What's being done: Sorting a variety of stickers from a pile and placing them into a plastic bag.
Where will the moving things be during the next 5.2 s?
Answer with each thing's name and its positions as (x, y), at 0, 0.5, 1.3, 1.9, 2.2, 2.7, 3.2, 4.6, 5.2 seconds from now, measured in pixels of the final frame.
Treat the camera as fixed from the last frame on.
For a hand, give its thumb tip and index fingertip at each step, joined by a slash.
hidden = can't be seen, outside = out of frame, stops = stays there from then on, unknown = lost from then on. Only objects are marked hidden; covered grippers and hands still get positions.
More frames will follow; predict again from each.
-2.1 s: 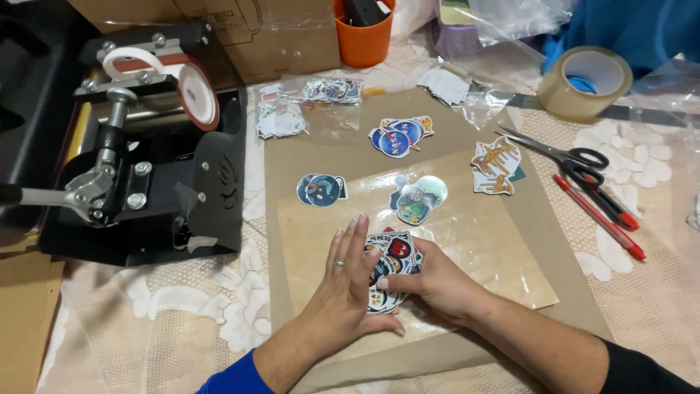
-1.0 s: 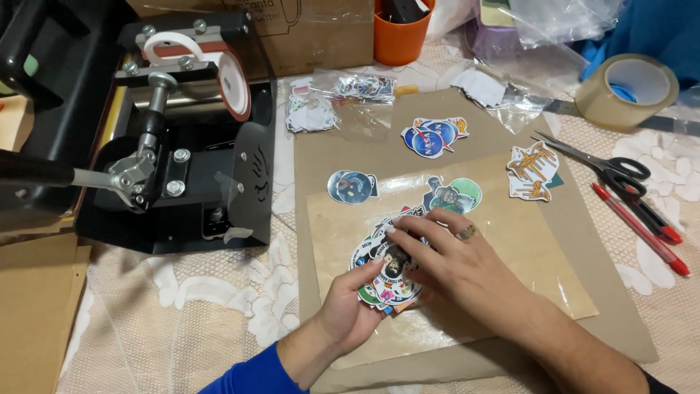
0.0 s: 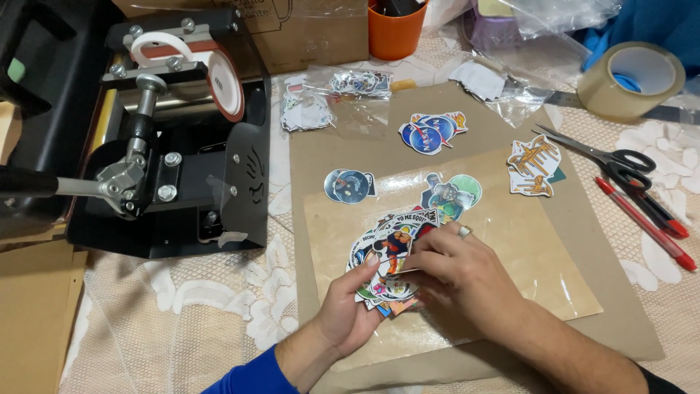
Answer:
stack of assorted stickers: (385, 257) (392, 252) (389, 256) (387, 250) (358, 224) (314, 209) (317, 214) (338, 218) (368, 244)
round bearded-portrait sticker: (402, 270) (528, 251) (557, 262) stops
red-clad fighter sticker: (394, 243) (379, 242) (398, 262) (436, 227) (522, 163) (616, 125) (576, 162) (542, 159) (542, 159)
Pac-Man ghosts sticker: hidden (407, 245) (403, 262) (400, 275) (368, 259) (323, 240) (322, 244) (549, 164) (527, 172)
round black-and-white portrait sticker: hidden hidden hidden hidden (381, 245) (335, 224) (337, 229) (357, 234) (388, 263)
Argentina flag sticker: hidden hidden hidden hidden (374, 209) (323, 189) (328, 194) (351, 204) (391, 230)
left hand: (379, 261)/(405, 245) (385, 265)/(401, 241) (404, 282)/(405, 249) (387, 266)/(387, 237) (355, 244)/(357, 216) (308, 227)/(307, 200) (309, 229)/(310, 202) (341, 240)/(331, 209) (372, 264)/(372, 236)
right hand: (407, 278)/(404, 269) (542, 257)/(536, 223) (415, 270)/(414, 246) (462, 233)/(454, 226) (528, 180)/(532, 181) (619, 147)/(622, 147) (589, 169)/(598, 165) (551, 181)/(564, 153) (396, 275)/(401, 239)

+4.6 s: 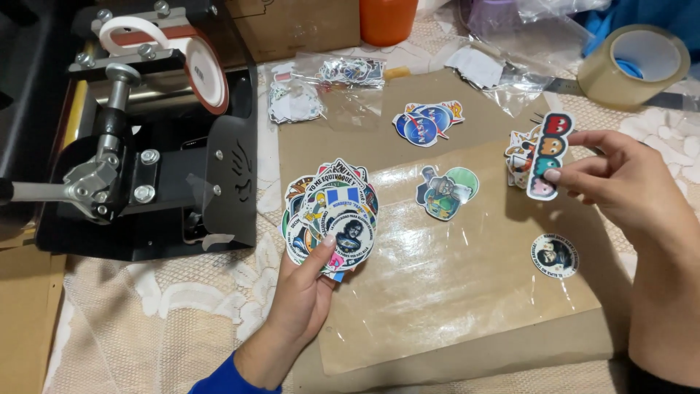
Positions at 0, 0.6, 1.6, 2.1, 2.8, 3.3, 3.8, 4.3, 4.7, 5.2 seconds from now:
stack of assorted stickers: (329, 217) (361, 243) (366, 251) (365, 249) (363, 251) (361, 253) (363, 255) (365, 252) (367, 253) (361, 253)
Pac-Man ghosts sticker: (549, 155) (525, 164) stops
round black-and-white portrait sticker: (349, 234) (382, 265) (382, 271) (388, 258) (392, 268) (412, 283) (565, 248) (561, 255) stops
Argentina flag sticker: (342, 201) (385, 228) (394, 242) (388, 234) (388, 250) (381, 256) (382, 262) (385, 257) (388, 264) (428, 265)
left hand: (333, 240)/(322, 207) (365, 265)/(365, 234) (366, 261)/(372, 241) (364, 260)/(366, 236) (362, 261)/(371, 240) (370, 270)/(361, 236) (369, 272)/(358, 235) (370, 271)/(367, 241) (367, 263)/(372, 241) (357, 256)/(358, 233)
right hand: (551, 175)/(565, 144) (390, 277)/(396, 239) (389, 279)/(394, 269) (407, 270)/(415, 270) (394, 274)/(400, 266) (416, 287)/(421, 282) (559, 241)/(565, 213) (388, 275)/(392, 226) (389, 276)/(398, 237) (452, 263)/(434, 250)

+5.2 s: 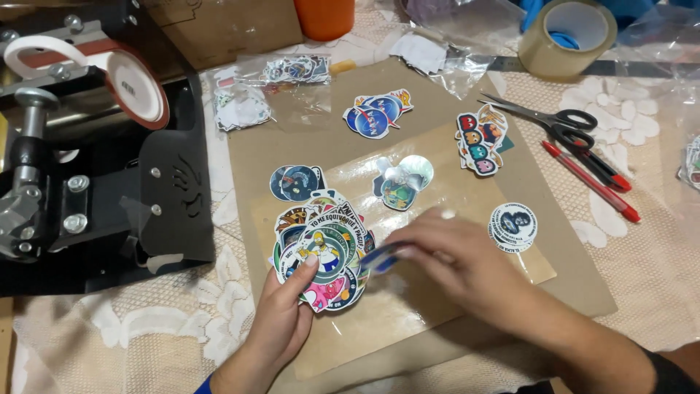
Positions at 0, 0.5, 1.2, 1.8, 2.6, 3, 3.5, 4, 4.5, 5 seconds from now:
stack of assorted stickers: (322, 252) (341, 261) (326, 249) (327, 249) (333, 256) (326, 261) (331, 259) (334, 259) (328, 264) (338, 263)
Argentina flag sticker: (380, 257) (499, 215) stops
Homer Simpson sticker: (323, 251) (340, 260) (339, 252) (334, 243) (388, 185) (391, 182) (391, 182) hidden hidden hidden
round green cartoon sticker: hidden hidden hidden hidden (335, 254) (339, 257) (340, 252) (389, 189) (380, 191) (380, 191)
round green cartoon sticker: hidden hidden hidden hidden hidden hidden hidden (338, 253) (333, 256) (393, 184)
pink and purple slogan sticker: (325, 292) (341, 302) (339, 297) (339, 293) (342, 297) (349, 304) (349, 301) (344, 299) (348, 304) (350, 302)
left hand: (316, 256)/(319, 232) (330, 267)/(339, 240) (337, 273)/(333, 238) (331, 271)/(332, 241) (332, 269)/(329, 239) (344, 284)/(341, 245) (342, 283)/(339, 246) (335, 280)/(330, 241) (343, 283)/(338, 245) (343, 283)/(338, 245)
right hand: (403, 252)/(386, 241) (409, 268)/(406, 243) (346, 275)/(347, 236) (353, 272)/(345, 254) (408, 215)/(390, 201) (353, 285)/(348, 242) (374, 261)/(363, 249) (389, 220)/(382, 192) (362, 276)/(350, 250) (411, 194)/(417, 192)

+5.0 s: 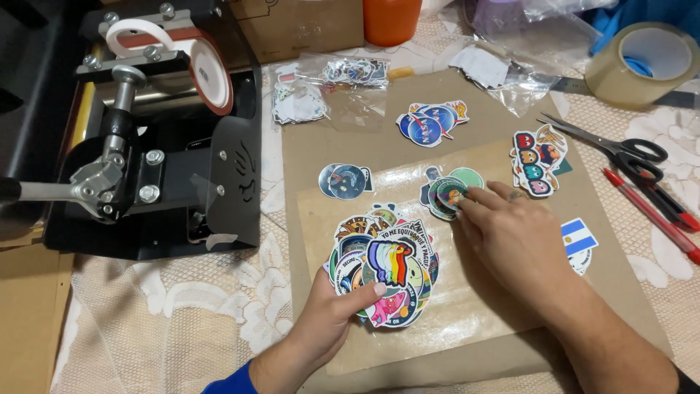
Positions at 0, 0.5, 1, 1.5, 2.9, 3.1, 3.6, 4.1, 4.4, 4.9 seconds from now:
stack of assorted stickers: (381, 266) (373, 264) (387, 266) (375, 261) (371, 262) (373, 266) (375, 268) (392, 279) (399, 277) (373, 252)
rainbow sticker: (389, 263) (389, 258) (478, 191) (464, 189) stops
round sunflower sticker: hidden hidden (389, 272) (390, 265) (385, 263) (384, 271) (384, 271) (414, 247) (473, 185) (477, 181)
pink and purple slogan sticker: (388, 306) (394, 306) (395, 305) (397, 297) (394, 292) (394, 297) (389, 294) (396, 282) (391, 278) (369, 260)
round blue-rimmed cartoon face sticker: hidden hidden hidden hidden hidden hidden hidden (417, 309) (416, 305) (409, 295)
large round Maradona sticker: hidden hidden hidden hidden hidden hidden hidden (422, 262) (431, 268) (409, 238)
left hand: (386, 287)/(380, 248) (388, 291)/(382, 248) (389, 293)/(385, 249) (393, 294)/(387, 248) (393, 293)/(384, 247) (396, 298)/(386, 250) (397, 303)/(389, 254) (401, 311)/(390, 262) (399, 308)/(389, 260) (384, 282)/(372, 249)
right hand: (462, 207)/(468, 206) (398, 290)/(393, 251) (479, 199)/(467, 187) (398, 294)/(388, 253) (411, 286)/(405, 265) (411, 291)/(394, 261) (406, 289)/(392, 264) (429, 252)/(417, 236) (471, 193)/(479, 169) (392, 283)/(392, 252)

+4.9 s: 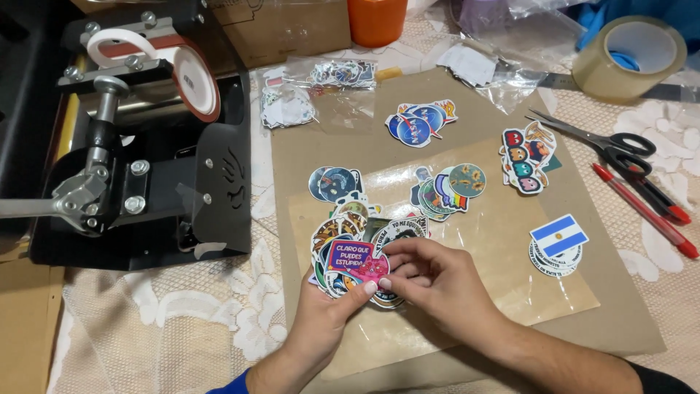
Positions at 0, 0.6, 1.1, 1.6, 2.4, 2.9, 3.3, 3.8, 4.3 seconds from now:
stack of assorted stickers: (363, 254) (377, 260) (374, 255) (358, 246) (366, 254) (355, 249) stops
pink and purple slogan sticker: (358, 263) (417, 217) (533, 148) stops
round blue-rimmed cartoon face sticker: (400, 297) (391, 286) (383, 282) (376, 268) (442, 205) (439, 210) stops
round three-bears sticker: hidden (404, 264) (404, 258) (389, 244) (385, 269) (382, 266) (383, 269) (385, 277) (452, 199)
large round Maradona sticker: (399, 239) (402, 251) (404, 240) (388, 224) (382, 238) (377, 235) (378, 241) (371, 241) (372, 241)
left hand: (375, 283)/(363, 250) (381, 293)/(365, 250) (375, 287)/(359, 241) (366, 279)/(348, 237) (377, 291)/(361, 244) (375, 287)/(361, 241) (375, 285)/(362, 247) (374, 285)/(357, 242) (373, 284)/(355, 238)
right hand: (383, 284)/(383, 253) (448, 234)/(448, 202) (485, 190)/(507, 171) (390, 292)/(392, 238) (448, 213)/(446, 200) (392, 283)/(393, 249) (397, 274)/(402, 250) (409, 275)/(416, 275) (434, 226)/(442, 193)

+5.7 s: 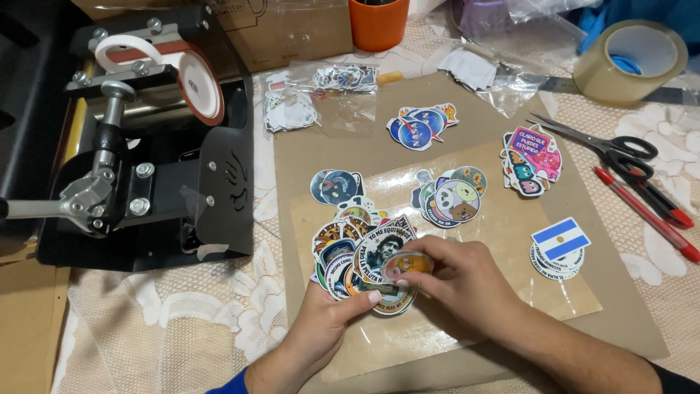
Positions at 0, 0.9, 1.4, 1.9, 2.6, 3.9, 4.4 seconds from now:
round Adventure Time sticker: (406, 266) (408, 259) (409, 268) (502, 190) (548, 162) (424, 209) (424, 209)
round bearded-portrait sticker with lettering: hidden (395, 245) (404, 251) (505, 216) (555, 260) stops
right hand: (397, 278)/(398, 261) (405, 283)/(406, 232) (407, 278)/(405, 267) (518, 198)/(506, 210) (554, 172)/(571, 206) (391, 299)/(389, 232) (391, 301)/(393, 227)

